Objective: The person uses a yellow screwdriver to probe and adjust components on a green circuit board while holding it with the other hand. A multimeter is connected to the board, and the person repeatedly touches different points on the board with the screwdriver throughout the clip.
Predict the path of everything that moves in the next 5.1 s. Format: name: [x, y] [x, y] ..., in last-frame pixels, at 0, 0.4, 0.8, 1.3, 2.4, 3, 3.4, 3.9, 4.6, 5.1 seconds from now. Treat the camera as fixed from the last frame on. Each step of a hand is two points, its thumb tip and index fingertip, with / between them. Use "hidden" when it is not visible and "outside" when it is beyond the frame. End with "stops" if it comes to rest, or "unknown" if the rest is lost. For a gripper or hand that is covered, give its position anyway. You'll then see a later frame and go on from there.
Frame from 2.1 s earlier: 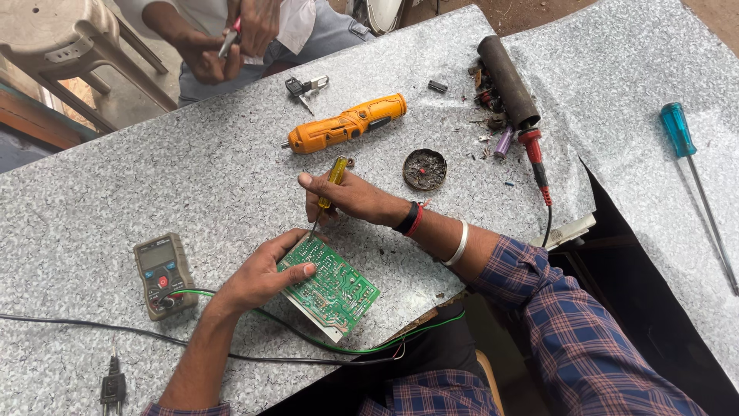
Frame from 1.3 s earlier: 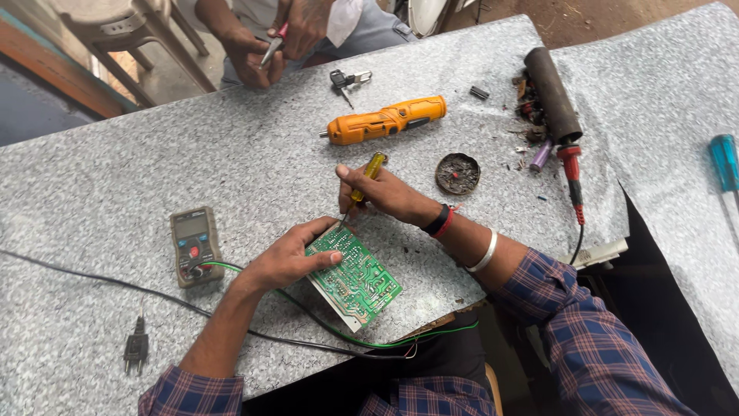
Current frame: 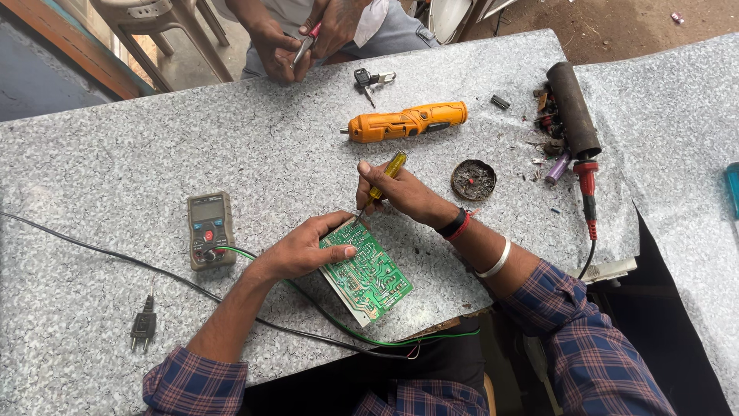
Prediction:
green circuit board: [364, 272] [365, 272] [364, 271] [367, 266] [369, 262] stops
left hand: [354, 253]/[364, 231] [354, 253]/[364, 233] [354, 253]/[365, 229] [356, 251]/[365, 224] [359, 247]/[368, 222] [361, 244]/[368, 224] [363, 243]/[369, 225] [362, 238]/[366, 196] [360, 241]/[364, 204] [359, 242]/[361, 203]

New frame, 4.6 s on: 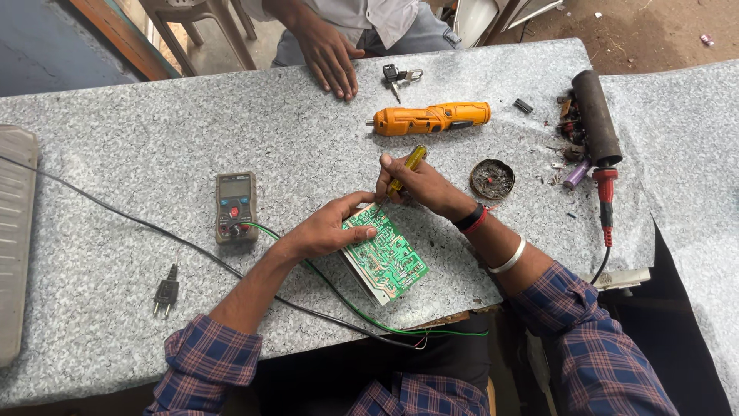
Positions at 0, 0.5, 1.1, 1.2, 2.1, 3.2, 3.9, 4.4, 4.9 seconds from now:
yellow screwdriver: [402, 174] [401, 174] [402, 175] [401, 175] [403, 174] [404, 174] [403, 177] [402, 178] [417, 159]
left hand: [376, 233]/[381, 198] [375, 233]/[379, 197] [374, 234]/[380, 208] [376, 233]/[381, 212] [376, 232]/[373, 225] [376, 233]/[376, 225] [372, 216]/[377, 226] [373, 218]/[361, 235] [371, 220]/[358, 235]
right hand: [385, 155]/[380, 194] [384, 155]/[377, 193] [382, 156]/[377, 195] [382, 157]/[377, 194] [387, 156]/[379, 193] [388, 157]/[380, 194] [387, 158]/[379, 194] [387, 158]/[378, 195] [406, 134]/[390, 171]

